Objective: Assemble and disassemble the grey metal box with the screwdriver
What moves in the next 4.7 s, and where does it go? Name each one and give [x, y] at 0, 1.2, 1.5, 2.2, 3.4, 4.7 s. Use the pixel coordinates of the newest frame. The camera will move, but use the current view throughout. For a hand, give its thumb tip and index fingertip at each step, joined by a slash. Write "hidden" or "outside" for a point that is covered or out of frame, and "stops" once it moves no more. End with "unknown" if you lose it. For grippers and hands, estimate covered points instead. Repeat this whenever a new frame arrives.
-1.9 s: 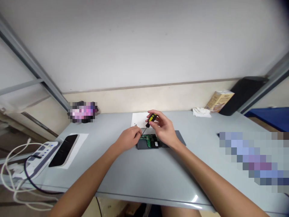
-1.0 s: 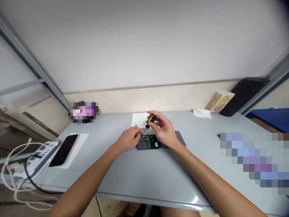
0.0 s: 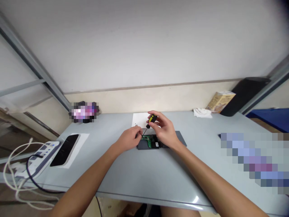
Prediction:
black and yellow screwdriver: [149, 124] [149, 124] [151, 122] [173, 113] [187, 136] [167, 124]
left hand: [138, 134]/[142, 137] [138, 133]/[141, 138] [140, 134]/[143, 136] [138, 127]/[139, 129] [146, 150]/[146, 135] [154, 146]/[153, 131]
right hand: [150, 122]/[147, 114] [149, 123]/[146, 115] [151, 121]/[149, 112] [176, 109]/[181, 107] [187, 134]/[191, 129] [171, 122]/[172, 115]

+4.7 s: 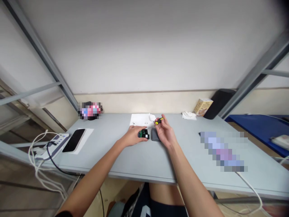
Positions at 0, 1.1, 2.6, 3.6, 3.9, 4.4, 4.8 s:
black and yellow screwdriver: [158, 122] [172, 122] [154, 123] [154, 121] [155, 122] [154, 122] [158, 118]
green circuit board: [143, 134] [152, 150] [146, 147] stops
tiny black screw: hidden hidden hidden [140, 132] [140, 131] [133, 121] [133, 122]
left hand: [147, 140]/[148, 128] [156, 157]/[158, 146] [144, 144]/[148, 141] [135, 128]/[138, 130] [136, 131]/[139, 133] [131, 125]/[133, 123] [129, 124]/[132, 122]
right hand: [161, 120]/[162, 115] [174, 120]/[177, 117] [156, 117]/[157, 115] [155, 116]/[157, 114] [156, 116]/[159, 114] [155, 116]/[158, 114] [158, 114]/[164, 108]

